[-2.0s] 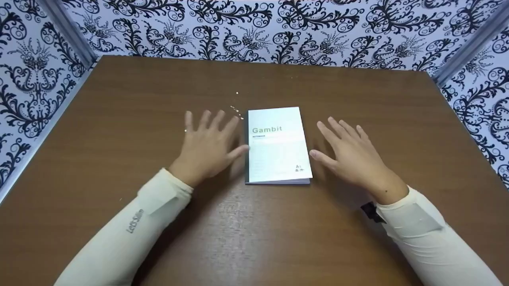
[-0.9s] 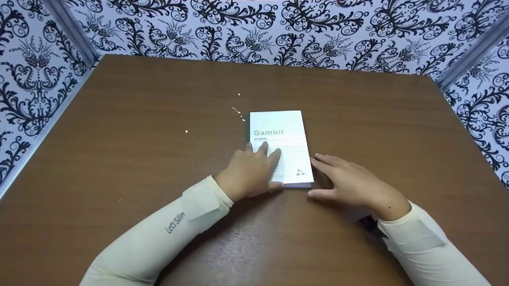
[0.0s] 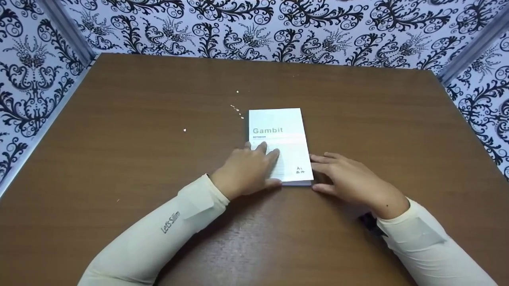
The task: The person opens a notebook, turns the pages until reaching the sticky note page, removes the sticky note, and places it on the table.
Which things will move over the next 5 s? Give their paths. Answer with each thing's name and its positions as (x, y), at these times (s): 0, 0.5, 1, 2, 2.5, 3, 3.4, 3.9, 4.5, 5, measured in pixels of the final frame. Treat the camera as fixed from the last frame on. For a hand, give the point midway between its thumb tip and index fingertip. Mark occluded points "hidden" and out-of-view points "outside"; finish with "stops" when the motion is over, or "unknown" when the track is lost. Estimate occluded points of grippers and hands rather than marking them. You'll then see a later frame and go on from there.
white Gambit notebook: (279, 147) (279, 147) (278, 147) (278, 145) (278, 142) (277, 144) (275, 146) (270, 145) (259, 143) (249, 143)
left hand: (280, 170) (278, 171) (276, 174) (295, 166) (296, 160) (286, 154) (266, 145) (245, 145) (224, 144) (216, 150)

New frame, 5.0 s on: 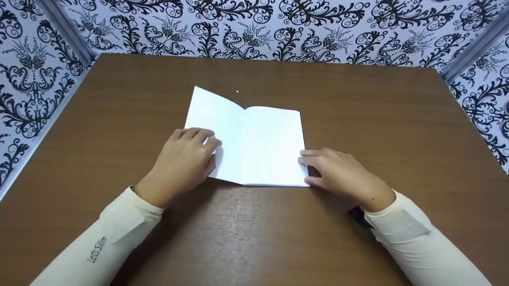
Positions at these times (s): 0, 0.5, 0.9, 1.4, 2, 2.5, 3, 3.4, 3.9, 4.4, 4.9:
left hand: (215, 151) (225, 157) (237, 158) (245, 156) (262, 168) (263, 170) (263, 170) (262, 171) (262, 172) (261, 170) (261, 166)

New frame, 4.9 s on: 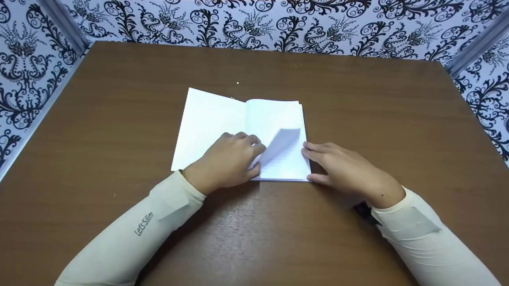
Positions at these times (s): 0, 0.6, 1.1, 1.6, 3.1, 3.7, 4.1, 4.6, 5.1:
left hand: (262, 160) (263, 153) (253, 144) (230, 134) (185, 147) (180, 157) (178, 160) (180, 164) (179, 167)

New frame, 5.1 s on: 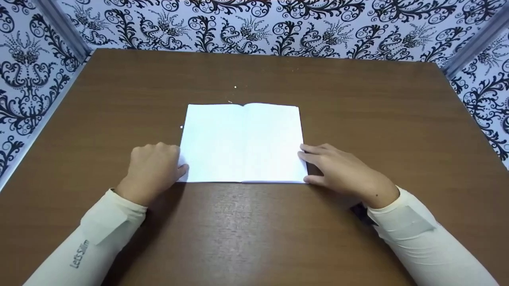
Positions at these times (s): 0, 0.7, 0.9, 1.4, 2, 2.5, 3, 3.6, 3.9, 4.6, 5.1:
left hand: (177, 170) (198, 154) (208, 150) (238, 151) (263, 166) (265, 169) (265, 169) (263, 168) (262, 169) (261, 167) (264, 162)

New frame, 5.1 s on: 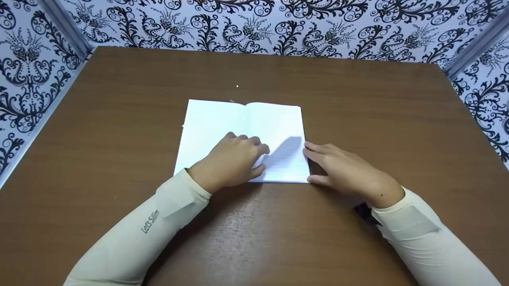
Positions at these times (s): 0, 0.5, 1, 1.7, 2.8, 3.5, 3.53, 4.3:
left hand: (266, 162) (266, 154) (260, 143) (237, 130) (203, 139) (190, 149) (189, 150) (185, 161)

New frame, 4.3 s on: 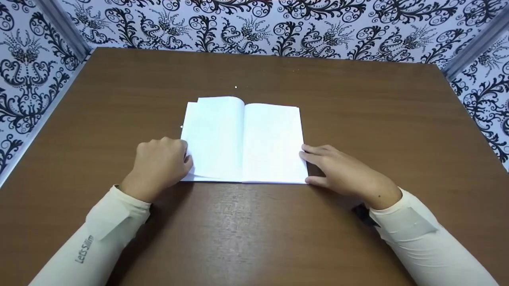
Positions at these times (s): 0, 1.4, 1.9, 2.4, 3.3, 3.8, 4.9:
left hand: (183, 162) (184, 162) (211, 145) (229, 146) (255, 150) (262, 154) (265, 169)

